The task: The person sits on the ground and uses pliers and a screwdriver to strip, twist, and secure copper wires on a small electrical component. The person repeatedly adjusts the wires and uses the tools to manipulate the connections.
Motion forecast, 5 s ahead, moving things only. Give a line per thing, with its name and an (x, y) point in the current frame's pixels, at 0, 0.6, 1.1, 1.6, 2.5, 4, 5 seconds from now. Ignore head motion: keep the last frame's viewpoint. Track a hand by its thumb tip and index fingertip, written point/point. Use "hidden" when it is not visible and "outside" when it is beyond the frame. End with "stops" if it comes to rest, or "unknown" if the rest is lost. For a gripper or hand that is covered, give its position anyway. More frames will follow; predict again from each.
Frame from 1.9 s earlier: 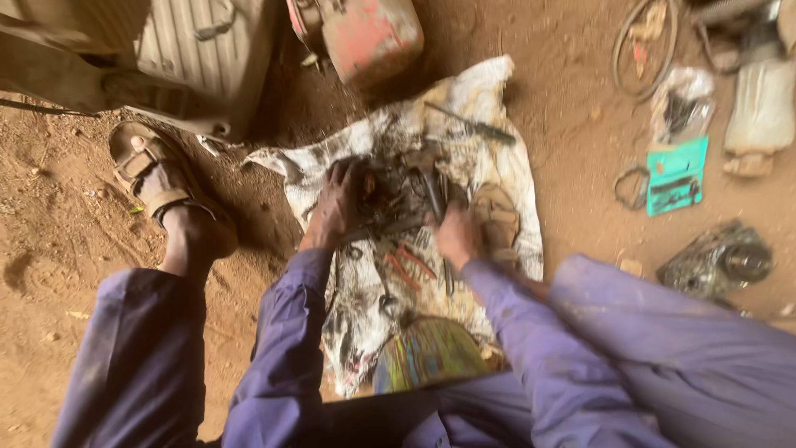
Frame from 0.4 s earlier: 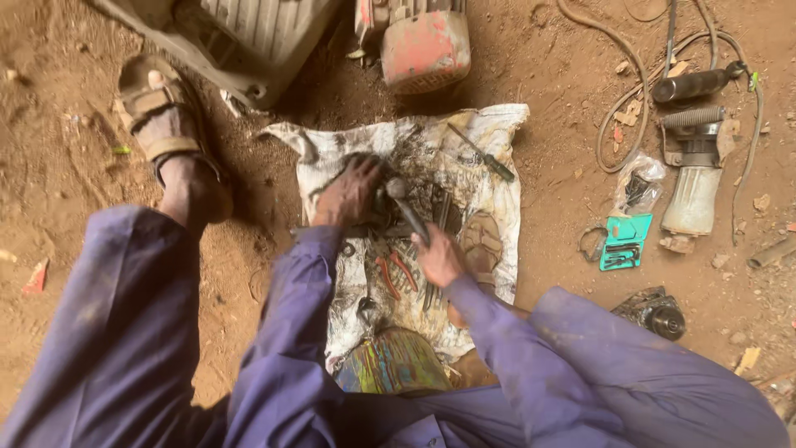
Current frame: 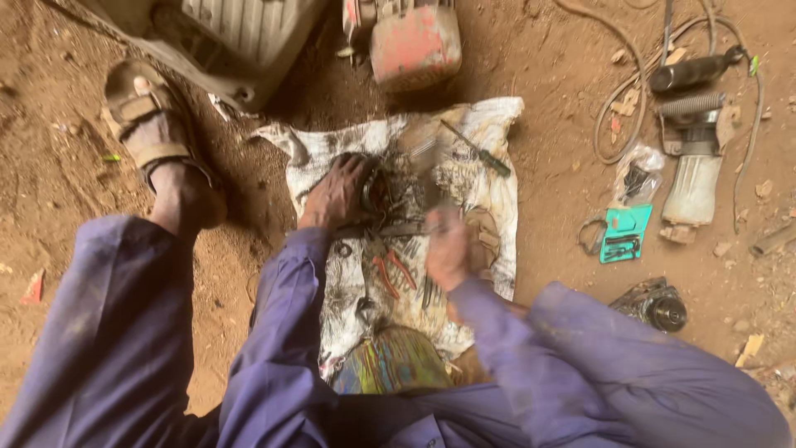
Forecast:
hammer with dark handle: (433, 189) (470, 287) stops
metal motor stator core: (364, 193) (401, 187) (617, 318) outside (679, 423) (632, 409) (585, 366)
copper wire coil with leads: hidden hidden (517, 236) (561, 329) (550, 272) (557, 290) (548, 323)
left hand: (385, 218)/(378, 153) (410, 207)/(394, 157) (478, 249)/(475, 225) (588, 365)/(557, 259) (569, 299)/(544, 312) (562, 316)/(535, 314) (570, 359)/(557, 339)
right hand: (432, 211)/(428, 218) (429, 201)/(446, 179) (586, 271)/(545, 177) (643, 409)/(636, 267) (546, 328)/(637, 215) (536, 323)/(593, 252) (549, 345)/(536, 253)

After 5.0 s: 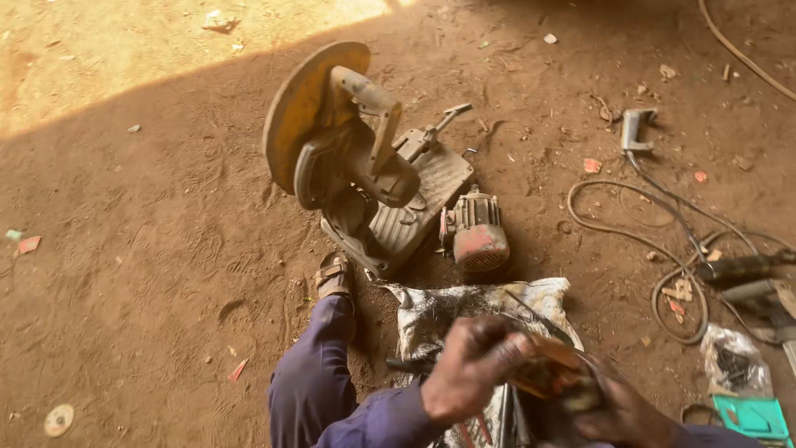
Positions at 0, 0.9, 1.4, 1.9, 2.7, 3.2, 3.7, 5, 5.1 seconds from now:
metal motor stator core: (572, 396) (594, 376) (577, 382) (562, 413) (569, 405) (485, 388) (478, 379) stops
copper wire coil with leads: (545, 367) (516, 346) (515, 379) (498, 356) (473, 320) (488, 298) (503, 315) (525, 320) (521, 322)
left hand: (521, 336)/(528, 346) (491, 342)/(506, 339) (511, 412)/(515, 397) (521, 437)/(516, 421) (469, 339)/(475, 326) (493, 306)/(478, 313) (504, 316)/(489, 313) (507, 298)/(510, 306) (503, 295)/(504, 306)
right hand: (571, 419)/(553, 347) (562, 396)/(605, 331) (558, 433)/(576, 343) (543, 443)/(538, 374) (552, 405)/(557, 385) (494, 408)/(501, 367) (512, 312)/(497, 315) (539, 347)/(538, 330) (538, 345)/(526, 327)

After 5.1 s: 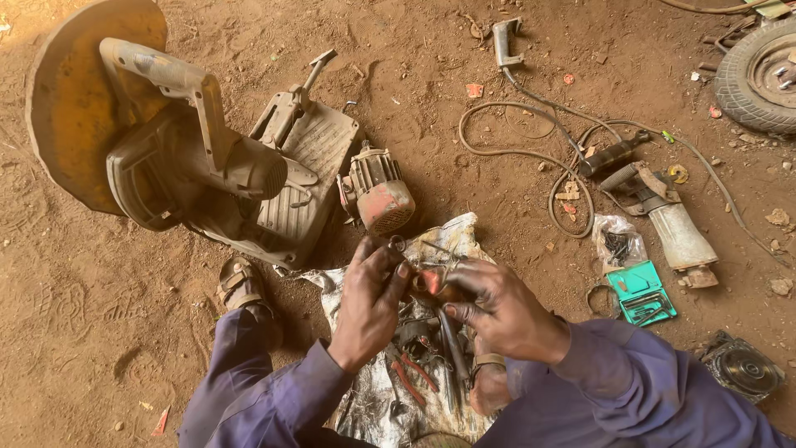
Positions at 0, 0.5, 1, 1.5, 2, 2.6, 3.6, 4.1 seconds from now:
copper wire coil with leads: (427, 287) (433, 291) (440, 271) (431, 265) (441, 256) (430, 236) (445, 246) (438, 249)
left hand: (403, 266)/(408, 275) (373, 260)/(383, 247) (429, 293)/(425, 295) (415, 281)/(408, 280) (428, 264)/(422, 262) (412, 244)/(411, 225) (421, 267)/(426, 246) (417, 260)/(420, 266)
right hand: (447, 306)/(433, 291) (456, 296)/(440, 282) (463, 273)/(447, 267) (455, 267)/(451, 252) (457, 260)/(461, 254) (437, 249)/(442, 244) (465, 249)/(460, 252) (452, 260)/(457, 262)

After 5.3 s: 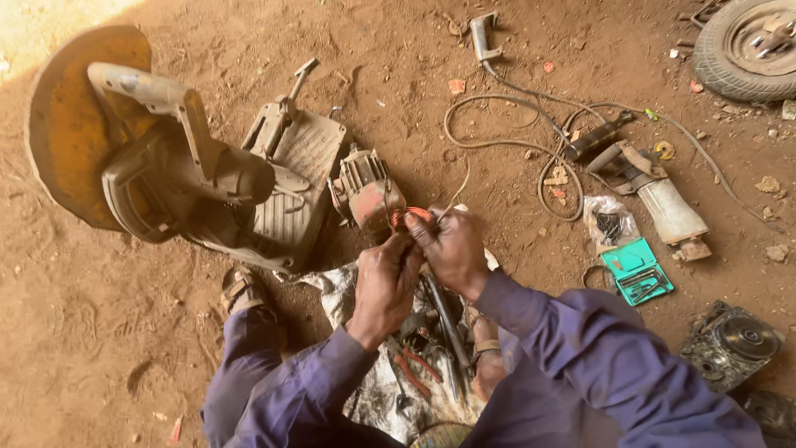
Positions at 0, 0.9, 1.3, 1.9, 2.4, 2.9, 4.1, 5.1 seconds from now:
copper wire coil with leads: (413, 223) (438, 228) (435, 228) (418, 249) (426, 256) (435, 251) (414, 241) (423, 247)
left hand: (408, 249)/(420, 248) (421, 247)/(422, 263) (420, 244)/(432, 256) (406, 270)/(406, 251) (408, 271)/(404, 250) (427, 286)/(420, 256) (428, 274)/(421, 243) (433, 278)/(422, 247)
right hand: (410, 221)/(420, 230) (430, 227)/(432, 225) (432, 222)/(454, 236) (434, 275)/(431, 248) (445, 260)/(435, 232) (450, 249)/(437, 238) (437, 266)/(440, 239) (439, 264)/(438, 250)

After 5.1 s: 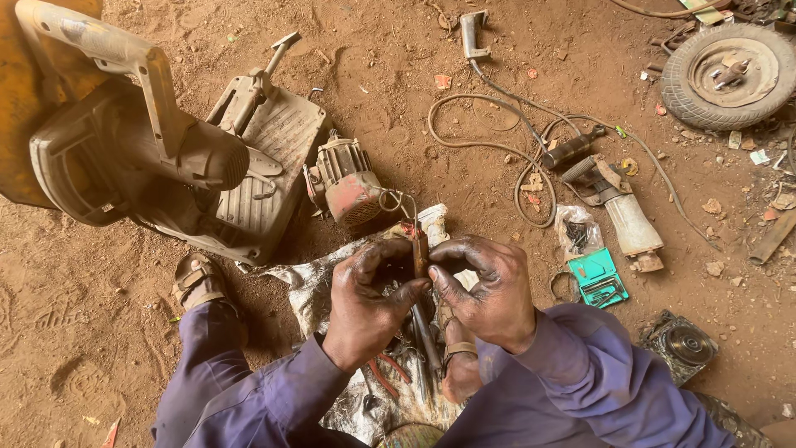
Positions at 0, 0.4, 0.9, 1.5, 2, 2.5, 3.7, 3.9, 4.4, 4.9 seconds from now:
left hand: (425, 286)/(416, 252) (429, 287)/(420, 254) (426, 276)/(416, 245) (429, 282)/(423, 249) (426, 287)/(421, 255) (413, 272)/(407, 241) (401, 257)/(407, 259) (401, 257)/(404, 265) (383, 263)/(386, 259) (423, 286)/(420, 260)
right hand: (434, 272)/(435, 258) (432, 274)/(437, 263) (432, 268)/(436, 255) (441, 256)/(445, 261) (436, 254)/(430, 251) (418, 275)/(427, 239) (428, 255)/(416, 239) (433, 249)/(422, 230) (429, 259)/(426, 236) (419, 275)/(424, 262)

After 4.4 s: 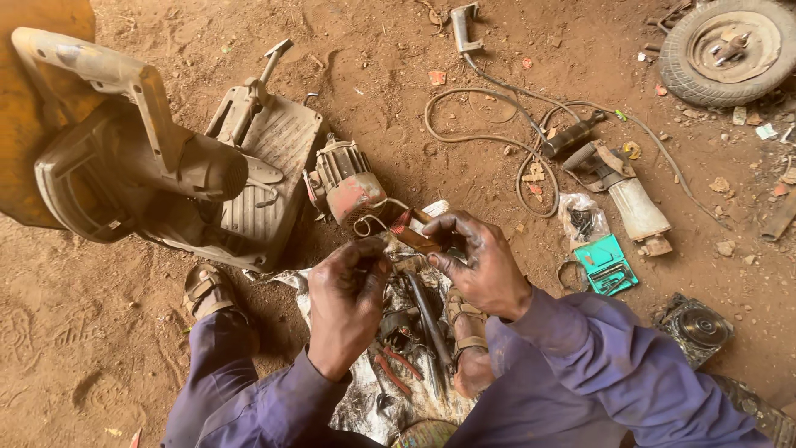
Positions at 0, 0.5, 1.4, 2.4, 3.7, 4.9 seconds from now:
copper wire coil with leads: (412, 243) (413, 247) (398, 272) (326, 297) (316, 325) (305, 338)
screwdriver with dark green handle: hidden hidden hidden (426, 244) (399, 354) (442, 301)
left hand: (384, 263)/(386, 258) (425, 282)/(421, 257) (392, 275)/(396, 269) (307, 265)/(323, 281) (256, 296)/(296, 309) (245, 301)/(294, 311)
right hand: (430, 256)/(426, 234) (421, 272)/(425, 259) (410, 295)/(418, 285) (435, 240)/(433, 231) (444, 389)/(419, 355) (462, 334)/(449, 300)

